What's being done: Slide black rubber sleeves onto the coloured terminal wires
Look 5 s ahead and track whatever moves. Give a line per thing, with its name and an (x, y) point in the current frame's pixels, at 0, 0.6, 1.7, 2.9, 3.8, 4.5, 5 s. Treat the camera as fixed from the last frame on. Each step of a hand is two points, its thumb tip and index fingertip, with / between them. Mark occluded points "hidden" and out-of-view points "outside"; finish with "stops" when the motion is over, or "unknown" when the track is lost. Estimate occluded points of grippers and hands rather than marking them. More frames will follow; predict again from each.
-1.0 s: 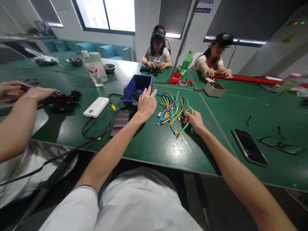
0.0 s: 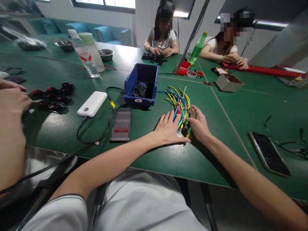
blue terminal wire: hidden hidden hidden hidden (210, 91) (210, 96) (188, 104)
left hand: (189, 141)/(180, 114) (182, 132)/(182, 121) (176, 121)/(180, 116) (176, 114)/(173, 113) (189, 130)/(193, 127) (190, 132)/(191, 127) (171, 125)/(173, 123)

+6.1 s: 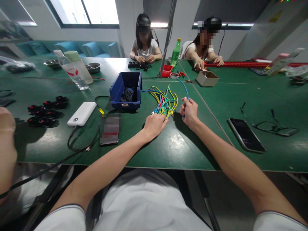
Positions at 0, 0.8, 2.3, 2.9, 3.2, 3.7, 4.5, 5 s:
blue terminal wire: (185, 89) hidden (181, 101) (176, 109) (179, 111) (176, 110) (180, 109) (180, 109)
black rubber sleeve: hidden hidden (135, 92) (151, 119) (148, 120) (150, 117) (146, 114) (147, 114)
left hand: (168, 121)/(164, 122) (170, 105)/(167, 103) (132, 98)/(139, 91) (153, 123)/(155, 117) (152, 122)/(156, 119) (152, 119)/(155, 116) (149, 115)/(152, 112) (151, 116)/(152, 113)

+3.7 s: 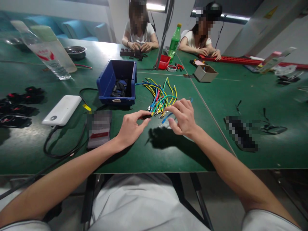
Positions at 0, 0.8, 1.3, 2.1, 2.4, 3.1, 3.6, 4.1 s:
blue terminal wire: (177, 109) (181, 108) (181, 109) (181, 112) (177, 114) stops
left hand: (149, 119)/(152, 115) (145, 115)/(149, 111) (147, 116)/(148, 113) (147, 118)/(150, 116) (147, 120)/(151, 121) (149, 125)/(152, 124) (149, 122)/(152, 122) (150, 123)/(152, 121)
right hand: (167, 117)/(165, 111) (163, 115)/(163, 113) (162, 115)/(162, 113) (162, 118)/(162, 117) (161, 120)/(162, 121) (158, 123)/(156, 122) stops

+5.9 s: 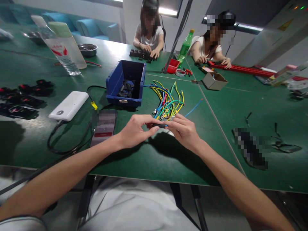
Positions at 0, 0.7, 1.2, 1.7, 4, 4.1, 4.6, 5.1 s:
blue terminal wire: (184, 117) (186, 117) (193, 114) (202, 98) hidden (207, 99) (204, 95) (205, 100)
black rubber sleeve: (157, 125) (158, 127) (164, 128) (177, 120) hidden (209, 114) (206, 112) (205, 112)
black rubber sleeve: hidden hidden hidden hidden (160, 126) (165, 146) stops
left hand: (159, 128)/(163, 124) (158, 129)/(164, 126) (161, 130)/(163, 127) (164, 124)/(162, 119) (162, 128)/(164, 124) (166, 150)/(170, 146) (167, 152)/(170, 147) (165, 149)/(170, 146)
right hand: (167, 127)/(161, 126) (164, 130)/(159, 125) (164, 128)/(164, 129) (170, 121)/(167, 119) unknown

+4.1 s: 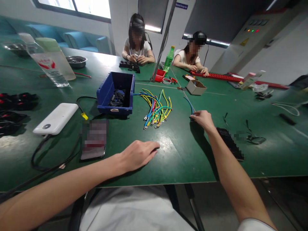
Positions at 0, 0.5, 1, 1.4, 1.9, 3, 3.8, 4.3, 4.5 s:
green terminal wire: (160, 108) (160, 108) (159, 108) (158, 108) (162, 112) (178, 118) (178, 120) stops
black rubber sleeve: (193, 117) (189, 115) (186, 116) stops
black rubber sleeve: (155, 150) (155, 149) (156, 149) (152, 138) (146, 130) (142, 129) stops
left hand: (157, 152)/(160, 149) (158, 155)/(160, 150) (156, 153)/(160, 149) (153, 142)/(154, 139) (150, 133)/(148, 130) (145, 131)/(145, 128) stops
right hand: (190, 116)/(193, 114) (185, 109)/(185, 112) (153, 117)/(153, 116) (152, 118)/(151, 116) (158, 116)/(156, 114) (164, 121)/(163, 120) (164, 124)/(162, 123) stops

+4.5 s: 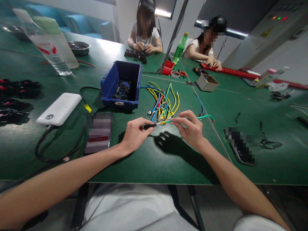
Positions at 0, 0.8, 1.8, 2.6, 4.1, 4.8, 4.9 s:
green terminal wire: (189, 119) (188, 120) (186, 122) (186, 120) (185, 120) (178, 101) (184, 110)
black rubber sleeve: (149, 126) (150, 127) (153, 130) (157, 128) (158, 127) (159, 122) (163, 125)
left hand: (154, 128)/(154, 125) (154, 129)/(155, 126) (157, 133)/(158, 129) (155, 132)/(160, 125) (155, 132)/(158, 129) (158, 129)/(160, 127) (160, 133)/(163, 132)
right hand: (173, 122)/(171, 121) (171, 123)/(169, 122) (168, 127)/(167, 126) (166, 126)/(165, 125) (166, 126)/(167, 124) (166, 124)/(168, 117) (163, 126)/(164, 118)

